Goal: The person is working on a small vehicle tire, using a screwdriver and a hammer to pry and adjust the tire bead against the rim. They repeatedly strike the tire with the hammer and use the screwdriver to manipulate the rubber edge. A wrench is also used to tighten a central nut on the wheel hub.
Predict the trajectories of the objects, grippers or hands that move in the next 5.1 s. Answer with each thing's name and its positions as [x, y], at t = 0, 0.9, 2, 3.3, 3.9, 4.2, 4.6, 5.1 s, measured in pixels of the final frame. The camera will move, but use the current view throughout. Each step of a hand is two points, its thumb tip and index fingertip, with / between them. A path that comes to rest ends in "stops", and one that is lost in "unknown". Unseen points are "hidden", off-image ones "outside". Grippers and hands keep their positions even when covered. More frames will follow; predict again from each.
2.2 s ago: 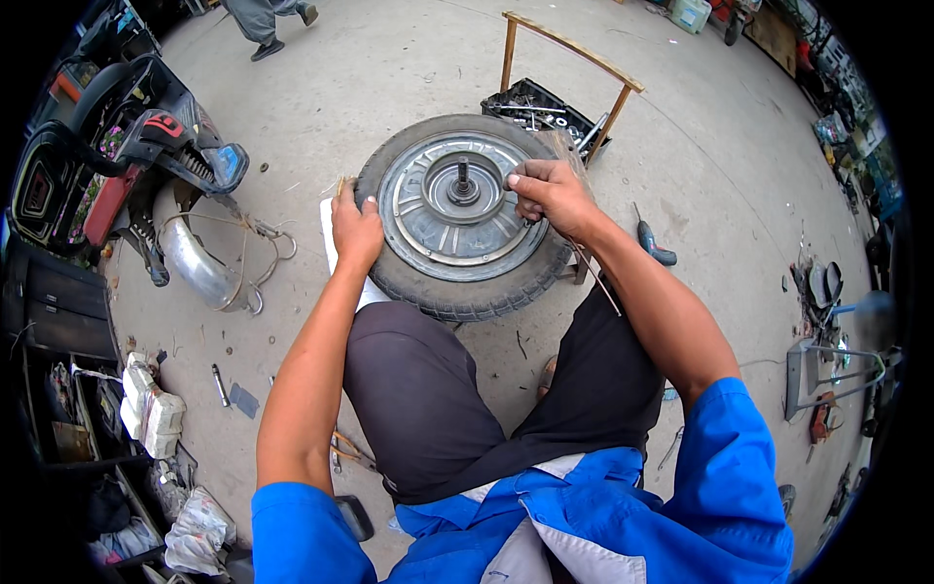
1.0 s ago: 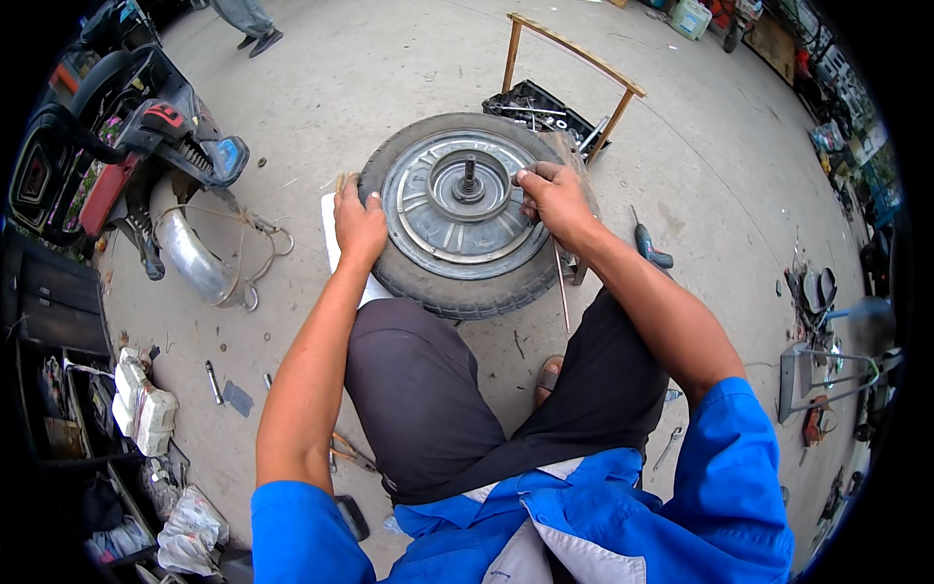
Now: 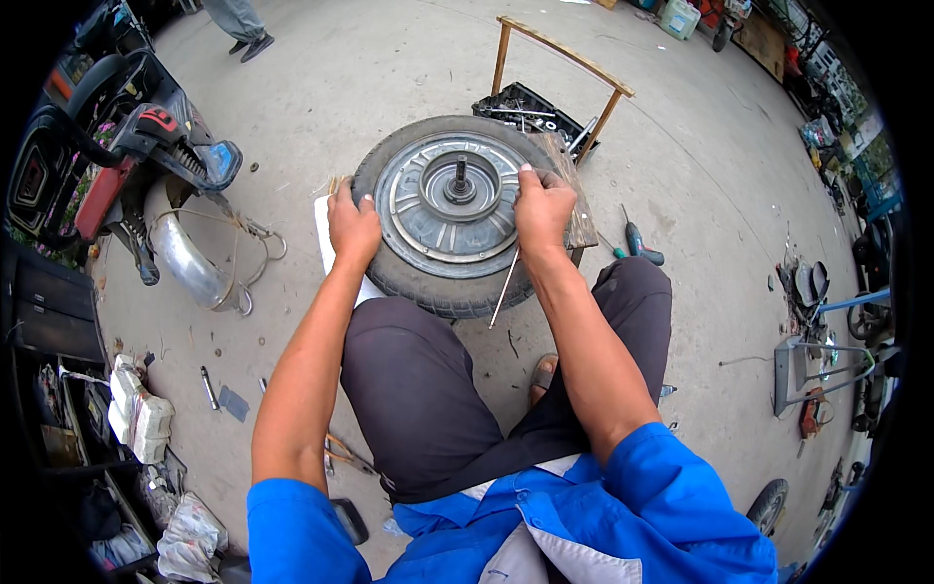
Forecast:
green-handled long screwdriver: [520, 248] [550, 206] [604, 192] [551, 149] [556, 148] [561, 152] [561, 150] [546, 132]
right hand: [522, 169]/[518, 178] [523, 143]/[523, 145] [556, 175]/[572, 172] [525, 173]/[528, 151] [519, 161]/[540, 151] [519, 159]/[543, 154] [517, 161]/[540, 153] [512, 140]/[533, 132]

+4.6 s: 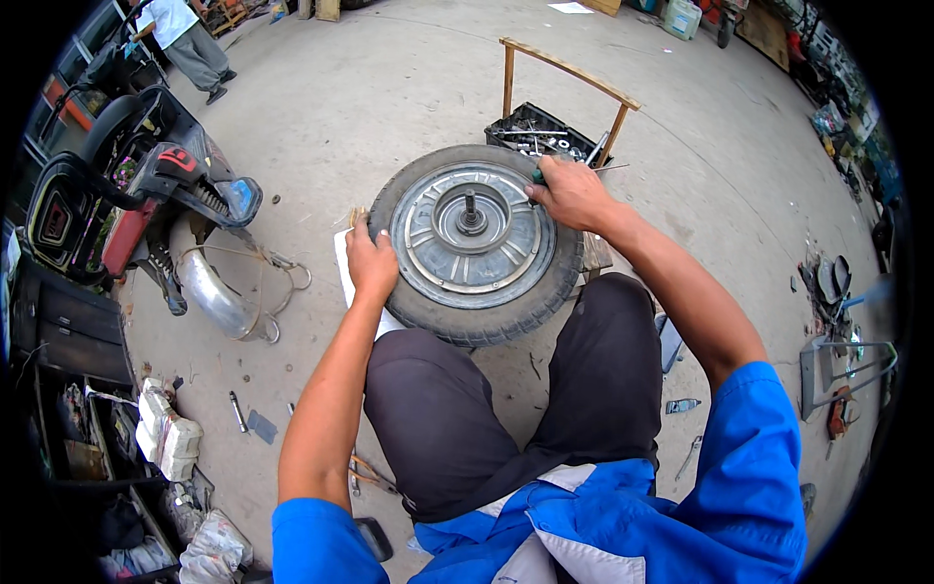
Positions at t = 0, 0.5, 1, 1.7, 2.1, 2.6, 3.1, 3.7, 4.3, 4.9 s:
green-handled long screwdriver: [569, 172] [552, 156] [528, 149] [522, 150] [524, 142] [526, 141] [510, 138] [482, 140] stops
right hand: [526, 188]/[549, 177] [519, 167]/[540, 157] [494, 156]/[513, 148] [498, 165]/[507, 150] [492, 163]/[513, 150] [492, 163]/[513, 150] [477, 150]/[494, 141] [445, 158]/[460, 147] [449, 164]/[456, 150] [441, 158]/[462, 154]

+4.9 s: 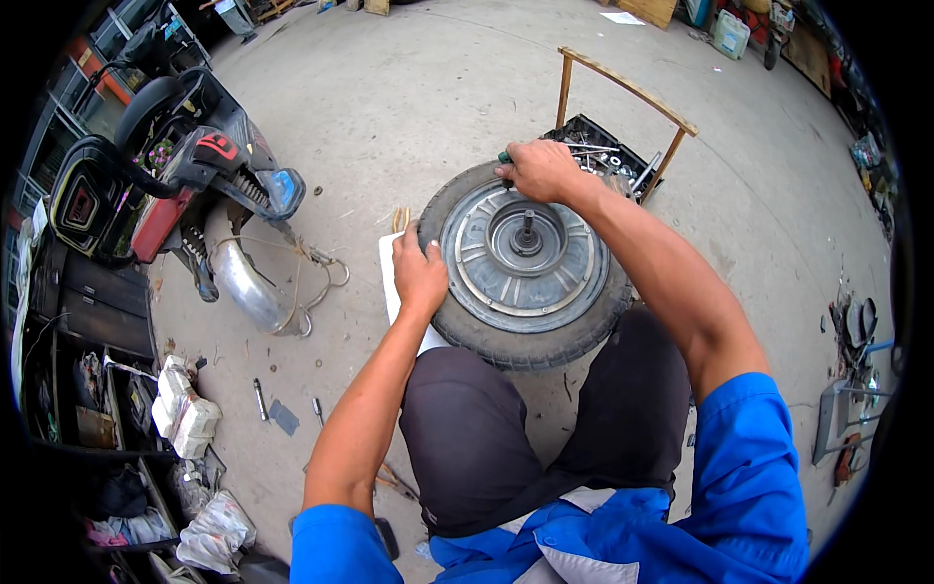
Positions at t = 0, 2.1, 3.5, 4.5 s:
green-handled long screwdriver: [543, 155] [489, 187] [512, 253] [494, 276]
right hand: [498, 170]/[519, 167] [459, 204]/[476, 192] [461, 226]/[488, 224] [451, 241]/[473, 239]

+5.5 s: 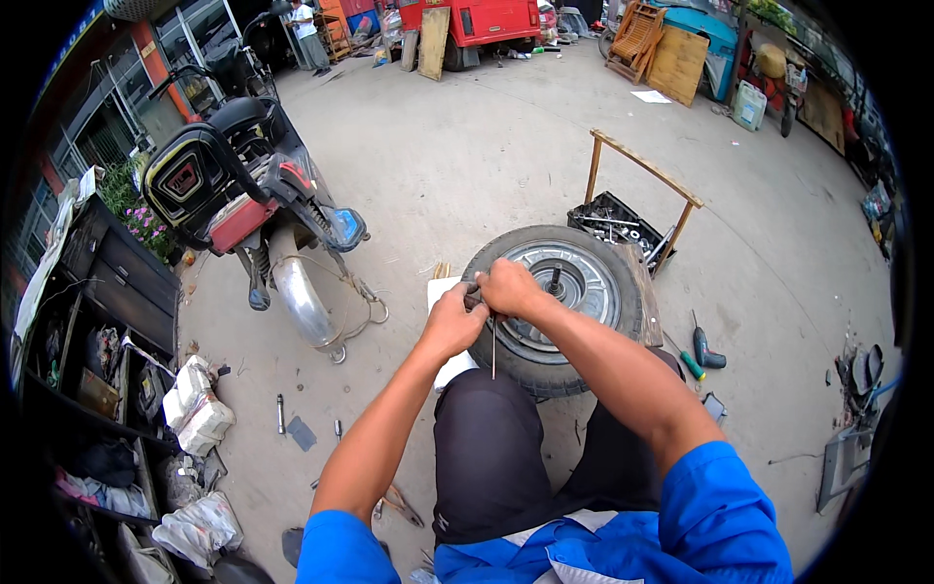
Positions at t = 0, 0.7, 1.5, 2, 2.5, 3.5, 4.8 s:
green-handled long screwdriver: [492, 314] [485, 321] [469, 312] [457, 310] [460, 309] [444, 292] [444, 294]
metal-handled hammer: hidden hidden hidden [676, 506] [656, 495] hidden [653, 321]
left hand: [485, 307]/[477, 294] [491, 307]/[487, 306] [497, 287]/[479, 301] [483, 284]/[470, 298] [483, 275]/[480, 279] [457, 278]/[442, 265] [467, 275]/[444, 267]
right hand: [478, 276]/[497, 296] [507, 278]/[527, 299] [637, 276]/[625, 285] [708, 405]/[698, 411] [646, 515]/[654, 512] [647, 506]/[649, 506] [628, 330]/[631, 342]

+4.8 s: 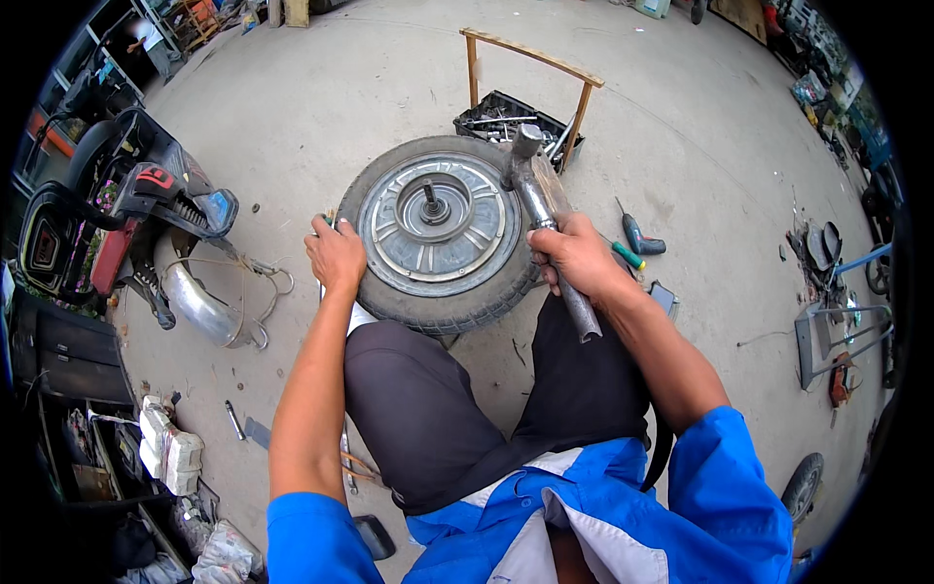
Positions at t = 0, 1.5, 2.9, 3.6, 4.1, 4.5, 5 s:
metal-handled hammer: [546, 226] [537, 233] [534, 271] [523, 302] [519, 309] [518, 308] [499, 328]
right hand: [529, 237]/[537, 249] [522, 235]/[530, 251] [522, 273]/[534, 285] [515, 308]/[528, 318] [514, 311]/[528, 323] [513, 314]/[527, 325] [500, 336]/[518, 341]

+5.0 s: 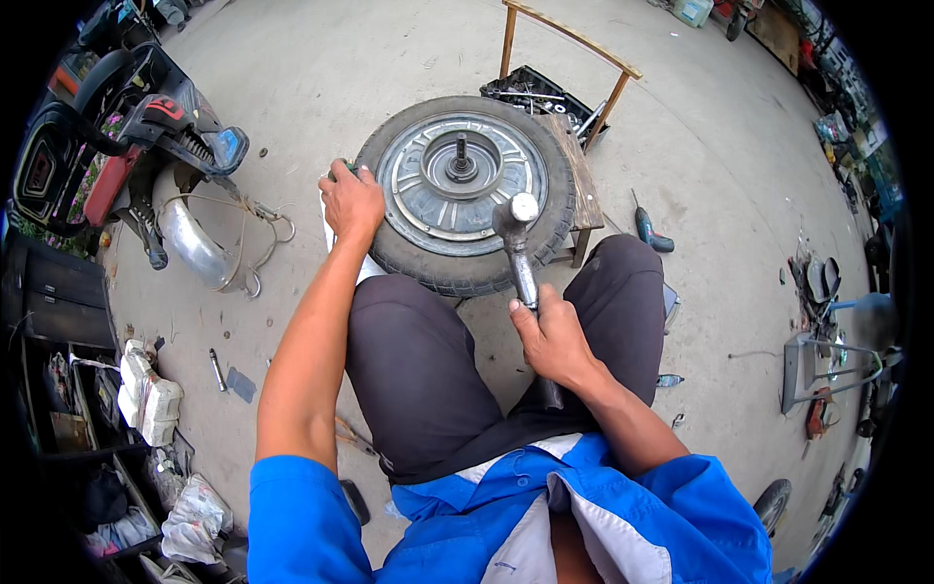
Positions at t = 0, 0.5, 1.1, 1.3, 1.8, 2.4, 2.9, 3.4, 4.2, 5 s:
metal-handled hammer: [528, 295] [528, 290] [497, 299] [500, 298] [466, 267] [442, 254] [428, 199] [416, 181] [548, 104] [524, 134]
right hand: [516, 307]/[533, 315] [512, 302]/[526, 314] [486, 312]/[509, 316] [487, 315]/[511, 318] [455, 283]/[482, 294] [430, 263]/[458, 270] [414, 193]/[443, 227] [401, 184]/[430, 210] [517, 100]/[534, 118] [509, 138]/[531, 148]

